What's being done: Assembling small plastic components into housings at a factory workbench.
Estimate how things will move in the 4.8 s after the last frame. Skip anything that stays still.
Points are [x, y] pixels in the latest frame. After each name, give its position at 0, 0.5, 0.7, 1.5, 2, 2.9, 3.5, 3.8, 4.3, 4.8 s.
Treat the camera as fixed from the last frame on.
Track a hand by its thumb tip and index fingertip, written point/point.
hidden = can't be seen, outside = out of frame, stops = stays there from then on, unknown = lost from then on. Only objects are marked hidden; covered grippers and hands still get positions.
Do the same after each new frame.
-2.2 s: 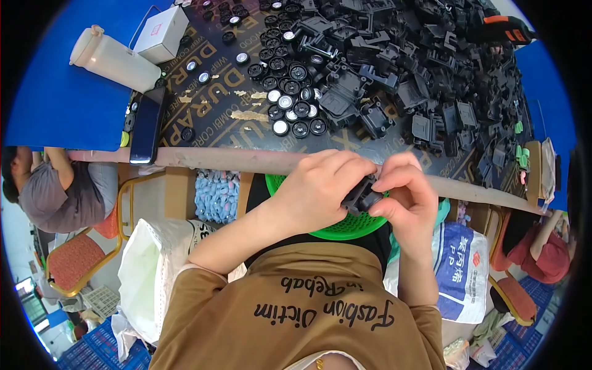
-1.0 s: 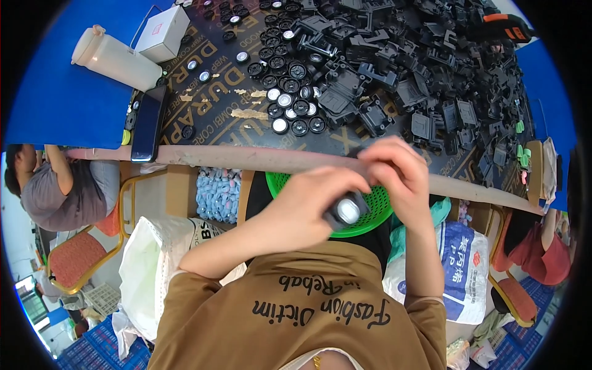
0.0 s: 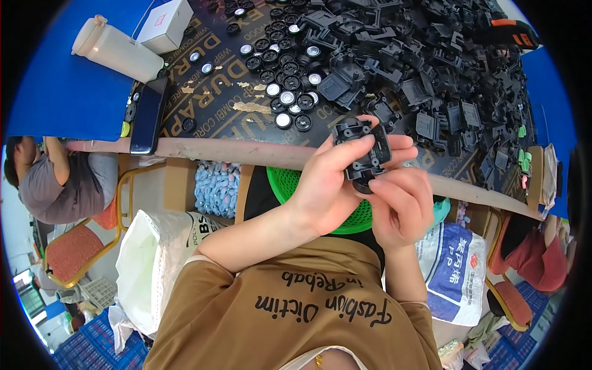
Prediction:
black plastic housing: [363, 153] [369, 164] [366, 167] [332, 202] hidden hidden hidden hidden hidden hidden
black plastic housing: [382, 110] [382, 110] [382, 110] [372, 123] [319, 167] [355, 177] [353, 188] [363, 197] [353, 217] [303, 168]
black toy wheel with silver hub: [348, 125] [353, 136] [346, 142] hidden hidden hidden hidden hidden hidden hidden
black toy wheel with silver hub: [365, 187] [367, 197] [363, 200] hidden hidden hidden hidden hidden hidden hidden
black toy wheel with silver hub: hidden hidden hidden hidden [367, 102] [372, 171] [371, 188] [378, 202] [343, 170] [308, 140]
left hand: [362, 133]/[378, 120] [374, 152]/[380, 132] [374, 162]/[378, 133] [330, 211]/[350, 189] [343, 185]/[341, 138] [350, 184]/[372, 139] [352, 190]/[377, 129] [360, 199]/[394, 128] [335, 217]/[388, 166] [293, 132]/[327, 139]
right hand: [362, 189]/[371, 178] [366, 195]/[378, 193] [365, 195]/[377, 192] [398, 139]/[393, 126] [350, 193]/[352, 188] [373, 184]/[374, 168] [370, 201]/[372, 174] [373, 209]/[378, 182] [362, 214]/[357, 190] [337, 126]/[334, 104]

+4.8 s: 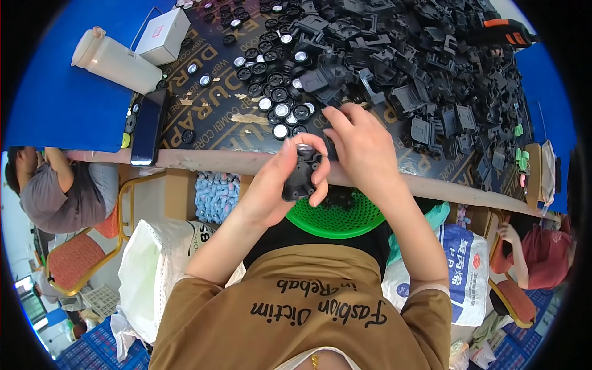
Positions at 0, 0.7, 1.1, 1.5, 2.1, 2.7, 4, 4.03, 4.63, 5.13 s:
black plastic housing: [301, 178] [330, 139] [348, 155] [359, 169] [340, 196] [343, 201] hidden hidden hidden hidden
black plastic housing: [323, 83] [323, 83] [323, 83] [323, 83] [323, 83] [336, 87] [332, 151] [336, 151] [347, 170] [356, 182]
black toy wheel with silver hub: hidden [376, 158] [357, 190] [360, 202] [338, 209] hidden hidden hidden hidden hidden
black toy wheel with silver hub: hidden hidden hidden hidden hidden hidden [358, 169] [357, 172] [394, 163] [369, 190]
left hand: [290, 143]/[323, 149] [307, 101]/[334, 115] [314, 110]/[354, 125] [324, 118]/[364, 134] [342, 174]/[348, 166] [331, 120]/[354, 104] [295, 90]/[339, 129] [294, 91]/[341, 127] [358, 168]/[352, 157] [361, 182]/[355, 167]
right hand: [334, 135]/[330, 113] [370, 162]/[376, 141] [351, 196]/[362, 190] [350, 208]/[365, 195] [346, 219]/[353, 192] [377, 136]/[377, 132] [347, 177]/[352, 158] [349, 176]/[354, 161] [393, 170]/[391, 159] [366, 202]/[369, 182]

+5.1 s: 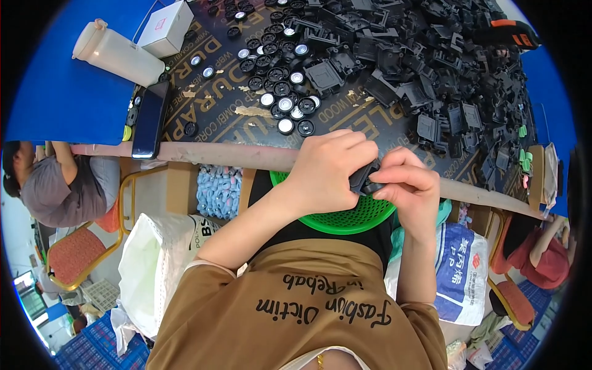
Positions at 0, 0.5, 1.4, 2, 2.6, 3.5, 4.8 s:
black plastic housing: [363, 178] [358, 189] [322, 125] [376, 157] [350, 178] hidden hidden
black plastic housing: hidden hidden hidden hidden hidden [350, 139] [356, 200]
black toy wheel with silver hub: [374, 186] [360, 191] hidden hidden hidden hidden hidden
black toy wheel with silver hub: hidden hidden [382, 143] [371, 190] [357, 190] hidden hidden
left hand: [365, 178]/[360, 162] [358, 184]/[360, 168] [310, 86]/[333, 100] [354, 94]/[390, 124] [349, 139]/[359, 142] [355, 137]/[359, 121] [341, 200]/[350, 190]
right hand: [371, 198]/[375, 178] [363, 190]/[364, 147] [377, 147]/[378, 130] [370, 187]/[381, 182] [359, 196]/[368, 174] [359, 162]/[368, 128] [370, 216]/[375, 189]

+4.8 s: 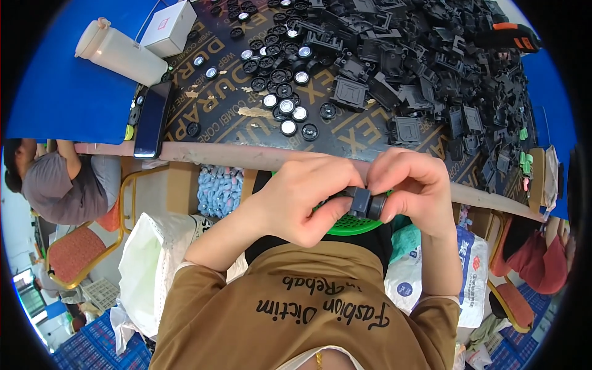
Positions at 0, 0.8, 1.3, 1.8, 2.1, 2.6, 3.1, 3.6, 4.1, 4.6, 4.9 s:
black plastic housing: [358, 202] [355, 216] [316, 173] [332, 140] [357, 151] [355, 168] hidden hidden hidden hidden hidden
black plastic housing: [405, 130] [405, 130] [405, 130] [405, 130] [405, 130] [405, 130] [402, 132] [282, 135] [321, 165] [361, 197] [357, 203]
black toy wheel with silver hub: [376, 207] [344, 170] [322, 147] [325, 117] hidden hidden hidden hidden hidden hidden hidden
black toy wheel with silver hub: [327, 111] [327, 111] [339, 143] [353, 185] [353, 186] [360, 198] hidden hidden hidden hidden hidden
black toy wheel with silver hub: [309, 131] [309, 131] [309, 131] [309, 131] [309, 131] [309, 131] [309, 131] [309, 131] [367, 153] [371, 197] [362, 201]
left hand: [343, 202]/[352, 192] [336, 216]/[347, 207] [314, 168]/[320, 129] [337, 125]/[338, 103] [324, 104]/[362, 112] [344, 134]/[363, 126] [353, 245]/[358, 211] [314, 146]/[271, 102] [338, 178]/[331, 150] [355, 194]/[359, 174] [345, 199]/[353, 180]
right hand: [372, 218]/[377, 190] [358, 221]/[368, 204] [338, 136]/[334, 110] [359, 187]/[368, 175] [355, 193]/[366, 188] [358, 195]/[370, 179] [409, 148]/[408, 126] [339, 161]/[329, 136] [366, 159]/[361, 138] [368, 198]/[376, 167] [361, 202]/[371, 177]

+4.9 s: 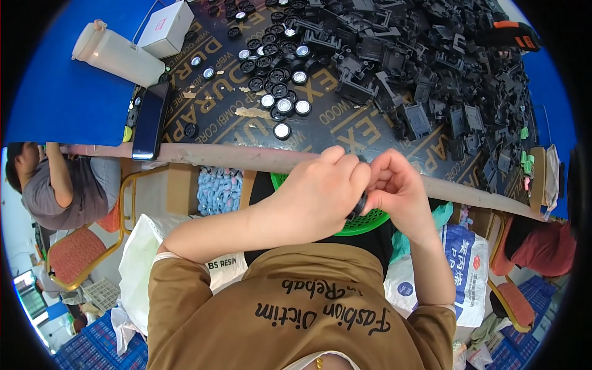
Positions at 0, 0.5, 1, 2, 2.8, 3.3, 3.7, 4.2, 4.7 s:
black plastic housing: [356, 205] [292, 182] [344, 156] hidden hidden hidden hidden hidden hidden
black plastic housing: [415, 120] [415, 120] [415, 120] [420, 118] [300, 166] [353, 199] [348, 203] [298, 143] [341, 141]
black toy wheel with silver hub: [361, 203] [301, 165] hidden hidden hidden hidden hidden hidden hidden
black toy wheel with silver hub: [302, 107] [321, 140] [347, 190] hidden hidden hidden hidden hidden hidden
black toy wheel with silver hub: hidden hidden hidden hidden [332, 126] [363, 200] [357, 201] [295, 112] [338, 110]
black toy wheel with silver hub: hidden hidden hidden hidden [316, 93] [316, 93] [316, 93] [328, 125] [346, 175]
left hand: [344, 201]/[353, 182] [310, 183]/[329, 160] [329, 104]/[354, 120] [365, 233]/[373, 207] [328, 167]/[322, 153] [350, 197]/[355, 179] [360, 210]/[364, 174] [271, 103]/[310, 111] [319, 94]/[346, 111]
right hand: [360, 203]/[370, 178] [310, 122]/[309, 100] [346, 196]/[358, 187] [419, 129]/[432, 122] [329, 142]/[332, 119] [357, 205]/[366, 166] [367, 180]/[368, 160] [337, 125]/[336, 106] [349, 179]/[356, 168]

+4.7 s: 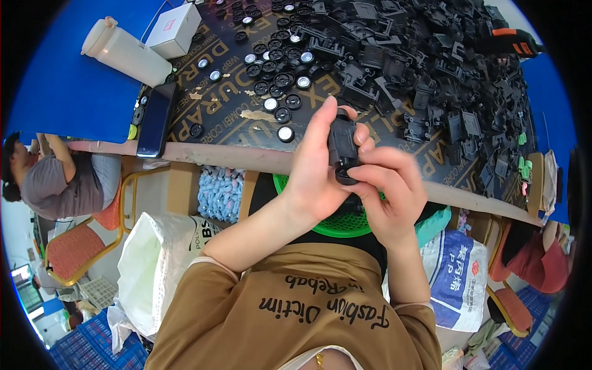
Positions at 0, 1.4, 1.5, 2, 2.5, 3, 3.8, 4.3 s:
black plastic housing: [415, 129] [435, 140] [440, 148] [422, 153] [440, 151] [430, 148] stops
bunch of black toy wheels: [282, 92] [298, 84] [316, 86] [391, 112] [401, 124] stops
left hand: [323, 98]/[348, 115] [314, 104]/[299, 58] [331, 116]/[318, 64] [417, 128]/[405, 81] [283, 85]/[274, 57] [237, 65]/[205, 44] [227, 49]/[212, 40] outside
right hand: [349, 180]/[357, 169] [429, 153]/[438, 126] [434, 160]/[444, 135] [415, 165]/[432, 141] [433, 160]/[448, 138] [426, 160]/[442, 135] [424, 161]/[437, 138] [421, 162]/[435, 137]

